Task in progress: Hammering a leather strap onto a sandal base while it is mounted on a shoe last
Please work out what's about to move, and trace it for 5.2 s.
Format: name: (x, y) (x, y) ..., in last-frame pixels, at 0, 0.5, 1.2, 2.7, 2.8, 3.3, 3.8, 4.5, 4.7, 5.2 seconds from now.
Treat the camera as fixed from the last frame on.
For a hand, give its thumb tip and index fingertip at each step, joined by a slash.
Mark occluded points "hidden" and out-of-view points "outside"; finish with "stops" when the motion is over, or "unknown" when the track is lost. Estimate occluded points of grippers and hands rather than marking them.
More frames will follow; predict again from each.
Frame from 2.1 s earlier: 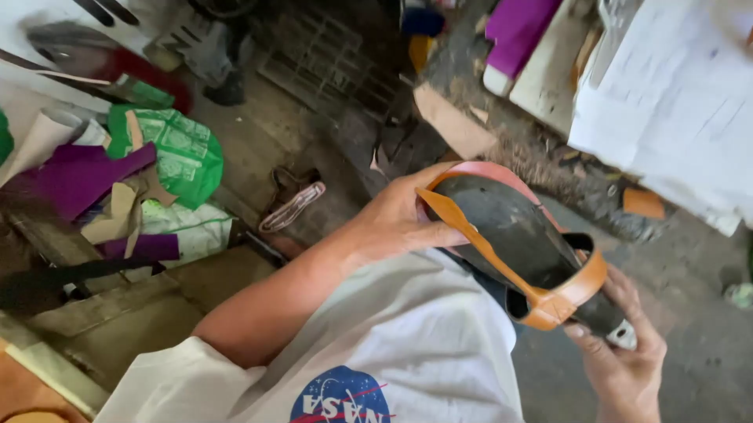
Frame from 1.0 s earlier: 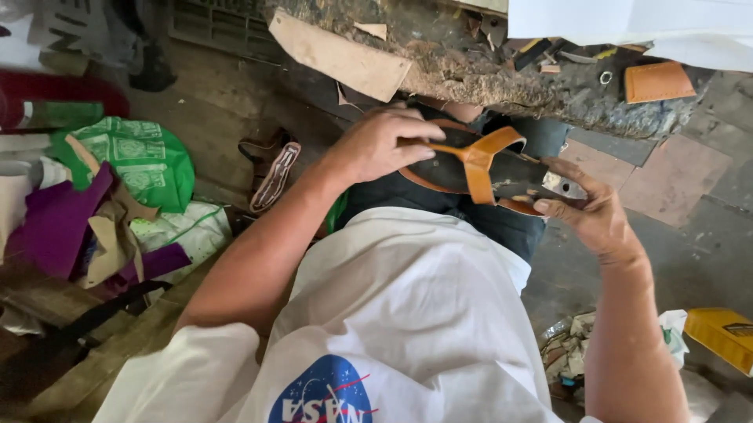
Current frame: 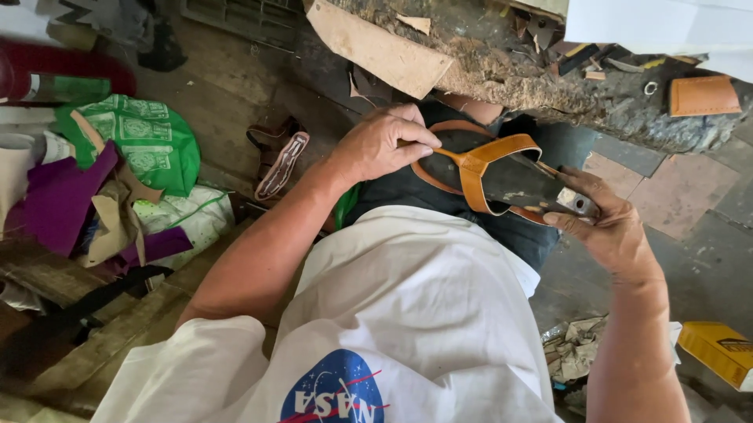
tan strap sandal on shoe last: (494, 173) (487, 172) (478, 170) (482, 170) (482, 171) (478, 173) (480, 172) (491, 174) (488, 175) (477, 175)
left hand: (430, 151)/(438, 145) (432, 150)/(439, 147) (417, 166)/(440, 133) (421, 164)/(436, 145) (432, 162)/(445, 149) (432, 153)/(444, 151) (422, 168)/(443, 148) (415, 152)/(441, 120) (416, 153)/(440, 128) (424, 178)/(444, 138)
right hand: (552, 221)/(561, 181) (513, 195)/(521, 157) (499, 201)/(490, 154) (496, 201)/(483, 153) (494, 199)/(482, 156) (488, 199)/(472, 170) (488, 198)/(474, 166) (508, 187)/(488, 143) (498, 187)/(482, 148) (490, 200)/(467, 166)

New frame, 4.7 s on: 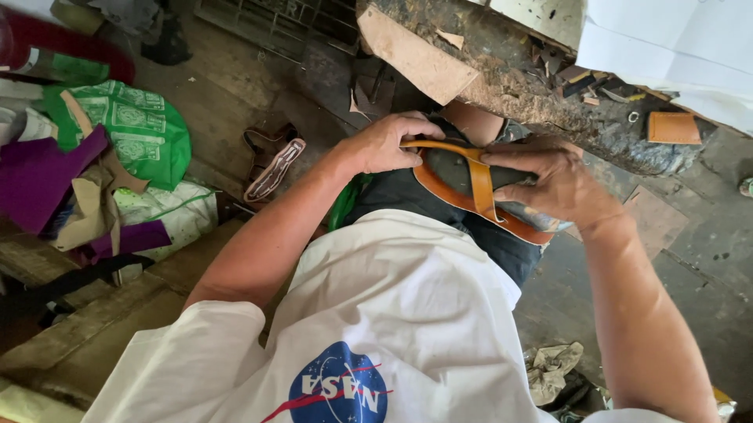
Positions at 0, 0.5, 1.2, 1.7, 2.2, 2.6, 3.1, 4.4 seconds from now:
tan strap sandal on shoe last: (485, 184) (476, 184) (478, 184) (479, 181) (481, 181) (485, 177) (472, 177) (494, 198)
stack of white paper sheets: (671, 49) (671, 49) (671, 49) (671, 49) (671, 49) (671, 49) (671, 49) outside
left hand: (419, 160)/(443, 140) (426, 183)/(448, 148) (449, 164)/(454, 160) (450, 165)/(451, 160) (445, 166)/(446, 164) (448, 170)/(449, 169) (448, 170)/(447, 169) (459, 186)/(461, 171)
right hand: (496, 194)/(482, 159) (485, 207)/(468, 174) (483, 204)/(471, 178) (482, 200)/(475, 179) (487, 193)/(499, 168) (512, 196)/(519, 178) (471, 188)/(484, 178) outside

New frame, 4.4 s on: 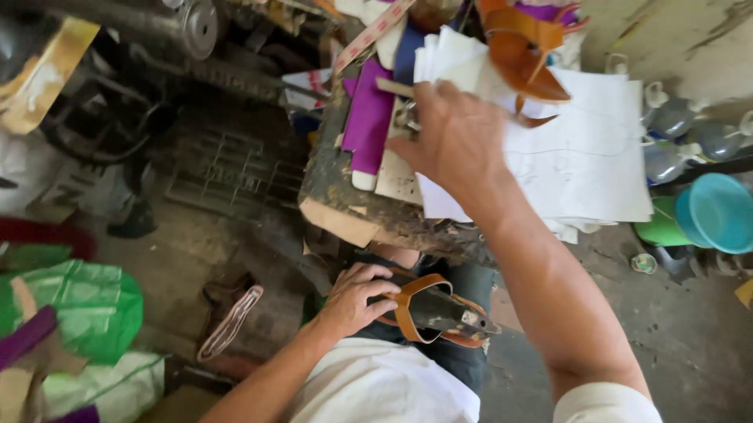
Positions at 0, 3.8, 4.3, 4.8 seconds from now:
white cutting board with tools: (400, 165) (400, 165) (469, 159) (504, 152)
left hand: (397, 304)/(396, 291) (395, 289)/(394, 278) (394, 295)/(397, 283) (395, 296)/(398, 283)

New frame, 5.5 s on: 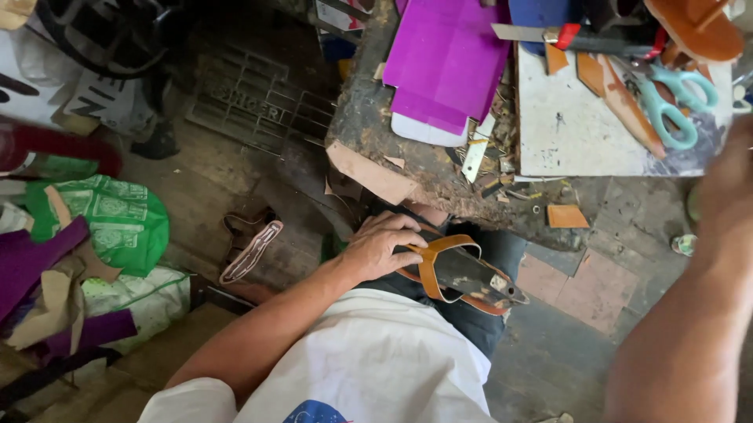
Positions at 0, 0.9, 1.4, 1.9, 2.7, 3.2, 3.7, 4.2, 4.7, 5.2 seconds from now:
tan strap sandal on shoe last: (454, 270) (456, 267) (455, 266) (447, 268) (435, 261) (436, 262) (436, 260) (439, 260) (447, 263) (446, 263)
left hand: (420, 256)/(425, 243) (423, 258)/(426, 243) (423, 259)/(426, 244) (423, 261)/(425, 245) (428, 263)/(430, 245) (428, 263)/(431, 246) (424, 263)/(430, 245) (428, 265)/(434, 248) stops

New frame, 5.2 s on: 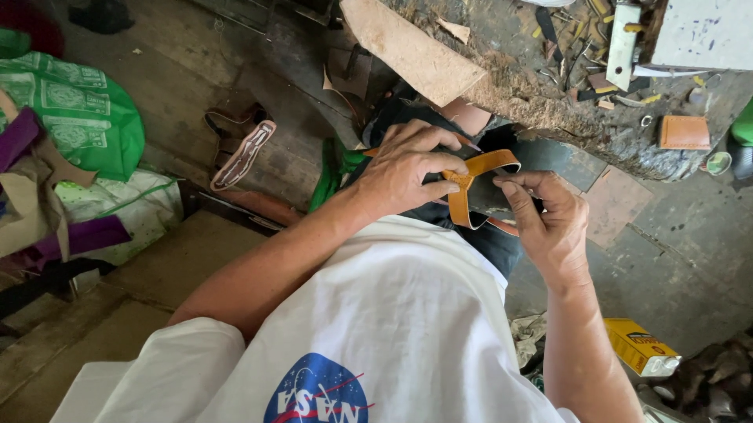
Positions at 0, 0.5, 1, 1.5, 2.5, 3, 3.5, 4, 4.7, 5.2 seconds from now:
tan strap sandal on shoe last: (478, 190) (468, 183) (466, 182) (464, 181) (463, 182) (470, 171) (474, 181) (465, 182) (462, 184) (459, 185)
left hand: (459, 189)/(462, 173) (453, 189)/(463, 164) (441, 171)/(447, 164) (444, 176)/(449, 165) (443, 190)/(459, 140) (425, 181)/(437, 151) (454, 193)/(459, 171) (449, 192)/(453, 165) (449, 187)/(444, 173) (449, 187)/(445, 173)
right hand: (500, 186)/(494, 184) (473, 201)/(474, 200) (472, 201)/(475, 203) (469, 201)/(473, 204) (473, 194)/(475, 194) (475, 210)/(478, 214) (484, 203)/(482, 204) (476, 168)/(476, 171) (473, 167)/(473, 165) (466, 167)/(466, 168)

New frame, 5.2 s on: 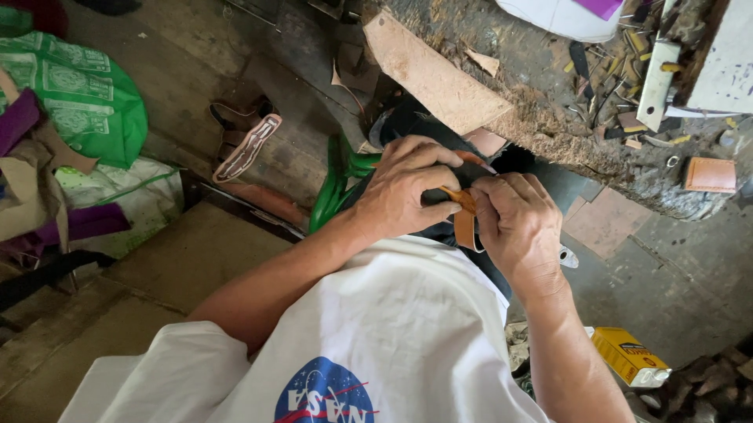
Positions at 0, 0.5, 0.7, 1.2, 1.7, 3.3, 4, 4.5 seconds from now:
tan strap sandal on shoe last: (468, 206) (466, 200) (464, 200) (463, 200) (467, 199) (501, 216) (507, 214) (496, 210)
right hand: (477, 188)/(477, 189) (473, 188)/(471, 189) (474, 189)/(473, 189) (475, 189)/(471, 187) (462, 188)/(469, 185) outside outside unknown

